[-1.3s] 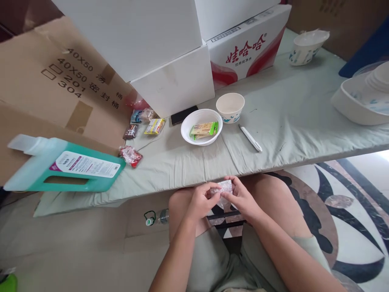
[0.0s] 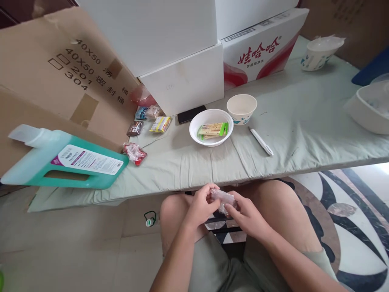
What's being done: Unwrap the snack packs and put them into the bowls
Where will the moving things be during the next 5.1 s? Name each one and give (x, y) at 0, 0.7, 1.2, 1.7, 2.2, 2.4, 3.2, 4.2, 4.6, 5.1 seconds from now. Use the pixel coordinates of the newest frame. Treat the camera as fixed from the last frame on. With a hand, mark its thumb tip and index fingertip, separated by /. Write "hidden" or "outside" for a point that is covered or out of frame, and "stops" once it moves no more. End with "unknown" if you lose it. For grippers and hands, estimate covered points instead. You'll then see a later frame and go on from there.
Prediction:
yellow and white snack pack: (160, 124) (160, 124) (160, 124) (163, 129) (182, 128) (189, 134) (185, 136) (192, 151) (186, 149) (171, 146)
white utility knife: (261, 141) (261, 141) (261, 141) (261, 141) (261, 141) (261, 141) (258, 131) (194, 153) (196, 156) (194, 161)
left hand: (222, 202)/(220, 193) (193, 139)/(191, 139) (161, 141)/(160, 142) (155, 143)/(152, 145) (163, 139)/(176, 136) (174, 136)/(178, 130) (173, 130)/(180, 128) (188, 153)/(186, 141) (180, 148)/(180, 137) (159, 144)/(165, 132)
right hand: (224, 205)/(224, 208) (238, 96)/(242, 98) (179, 121)/(178, 119) (162, 135)/(164, 125) (180, 130)/(172, 137) (209, 143)/(209, 142) (256, 136)/(259, 136) (195, 151)/(203, 168) (195, 157)/(204, 172) (197, 163)/(206, 176)

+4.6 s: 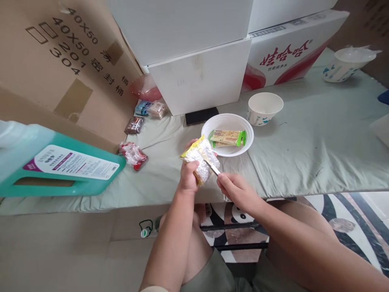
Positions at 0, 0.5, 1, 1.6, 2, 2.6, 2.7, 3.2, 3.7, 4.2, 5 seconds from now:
yellow and white snack pack: (201, 159) (183, 153) (182, 153) (208, 161) (218, 167) (211, 164) (210, 163) (211, 163) (180, 152) (230, 161) (240, 151)
white utility knife: (216, 171) (213, 176) (278, 142) (285, 151) stops
large clear plastic wrap sheet: hidden hidden hidden hidden (226, 163) (215, 144) (214, 149) (214, 154) (183, 151) (230, 170) (240, 164)
left hand: (199, 161)/(196, 144) (173, 153)/(179, 137) (170, 153)/(179, 139) (208, 163)/(209, 141) (220, 163)/(223, 146) (207, 154)/(221, 153) (205, 153)/(218, 151) (207, 154)/(216, 146) (165, 144)/(179, 137) (224, 166)/(213, 159) (212, 165)/(208, 169)
right hand: (216, 172)/(223, 190) (215, 179)/(225, 194) (278, 144)/(279, 147) (221, 171)/(216, 168) (233, 163)/(231, 164) (232, 168)/(234, 155) (226, 172)/(223, 159) (225, 172)/(221, 161) (238, 173)/(232, 179) (228, 167)/(226, 157) (241, 151)/(238, 145)

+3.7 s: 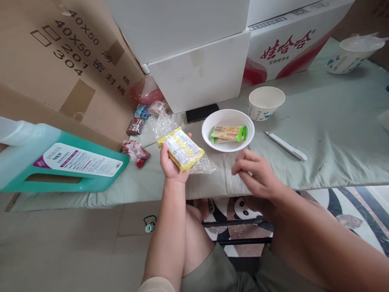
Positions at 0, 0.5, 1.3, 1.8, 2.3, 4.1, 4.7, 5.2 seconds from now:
yellow and white snack pack: (181, 148) (230, 156) (241, 147) (235, 154) (224, 157) (224, 129) stops
large clear plastic wrap sheet: (184, 147) (230, 165) (240, 159) (233, 167) (225, 165) (213, 173) (224, 169) (224, 165)
left hand: (165, 140)/(180, 133) (223, 160)/(213, 154) (212, 160)/(209, 164) (220, 162)/(215, 170) (192, 118)/(203, 141) (171, 147)/(199, 154) (197, 156)/(189, 144) (187, 145)/(178, 158)
right hand: (238, 167)/(232, 173) (228, 162)/(226, 153) (241, 146)/(239, 141) (236, 151)/(233, 146) (257, 146)/(226, 152) (220, 160)/(215, 161) (264, 151)/(260, 153) (272, 135)/(267, 147)

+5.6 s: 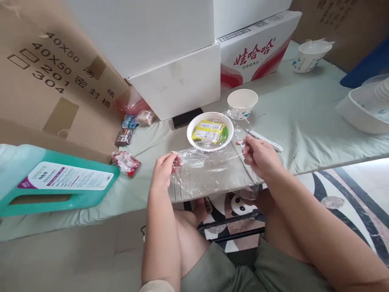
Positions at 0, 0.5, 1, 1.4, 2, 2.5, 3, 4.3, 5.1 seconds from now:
large clear plastic wrap sheet: (210, 168) (210, 168) (211, 158) (199, 152) (197, 162) (206, 164) (205, 163) (205, 165) (212, 161)
left hand: (178, 153)/(177, 158) (186, 161)/(179, 148) (174, 146)/(182, 159) (169, 157)/(170, 159) (156, 158)/(158, 148) (168, 160)/(169, 140) (172, 151)/(175, 152) (167, 149)/(170, 153) (180, 155)/(179, 155)
right hand: (242, 132)/(239, 143) (233, 146)/(232, 130) (246, 135)/(246, 130) (236, 150)/(233, 139) (236, 151)/(241, 126) (249, 144)/(255, 136) (237, 148)/(239, 140) (243, 141)/(238, 143) (242, 145)/(245, 135)

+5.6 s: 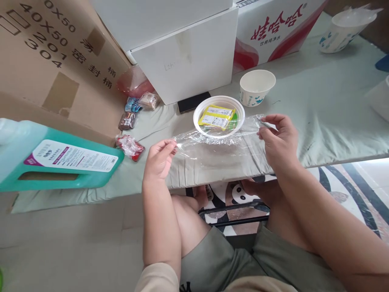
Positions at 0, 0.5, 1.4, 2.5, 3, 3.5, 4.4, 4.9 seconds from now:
large clear plastic wrap sheet: (219, 146) (219, 142) (221, 149) (224, 122) (243, 140) (255, 149) (214, 145) (222, 160)
left hand: (177, 142)/(172, 143) (189, 140)/(179, 135) (178, 132)/(179, 135) (184, 135)/(171, 130) (228, 164)/(217, 161) (214, 147)/(223, 149) (214, 146)/(209, 146) (213, 151)/(213, 145)
right hand: (261, 129)/(264, 121) (256, 130)/(260, 123) (256, 135)/(261, 123) (294, 110)/(264, 113) (266, 113)/(258, 120) (250, 141)/(250, 137) (230, 145)/(232, 146) (228, 147)/(224, 147)

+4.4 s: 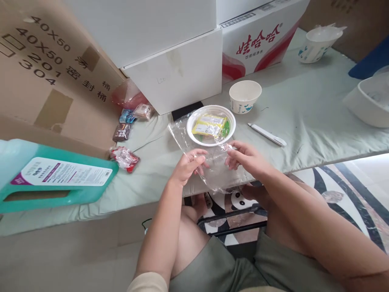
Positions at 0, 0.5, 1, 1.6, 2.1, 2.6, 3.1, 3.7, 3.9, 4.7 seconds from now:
large clear plastic wrap sheet: (208, 154) (217, 169) (214, 163) (212, 161) (220, 167) (233, 146) (224, 145) (222, 149) (225, 154) (222, 139)
left hand: (208, 155)/(204, 155) (207, 160)/(208, 154) (195, 150)/(200, 152) (199, 157)/(195, 146) (216, 159)/(209, 136) (217, 149)/(211, 148) (215, 143)/(212, 149) (210, 147)/(206, 147) (203, 145)/(206, 153) (218, 136)/(217, 134)
right hand: (223, 153)/(225, 154) (221, 156)/(218, 155) (233, 152)/(226, 158) (239, 145)/(231, 143) (231, 164)/(228, 150) (262, 120)/(258, 114) (230, 144)/(229, 143) (237, 143)/(233, 138) (242, 142)/(240, 150) (238, 141)/(235, 139)

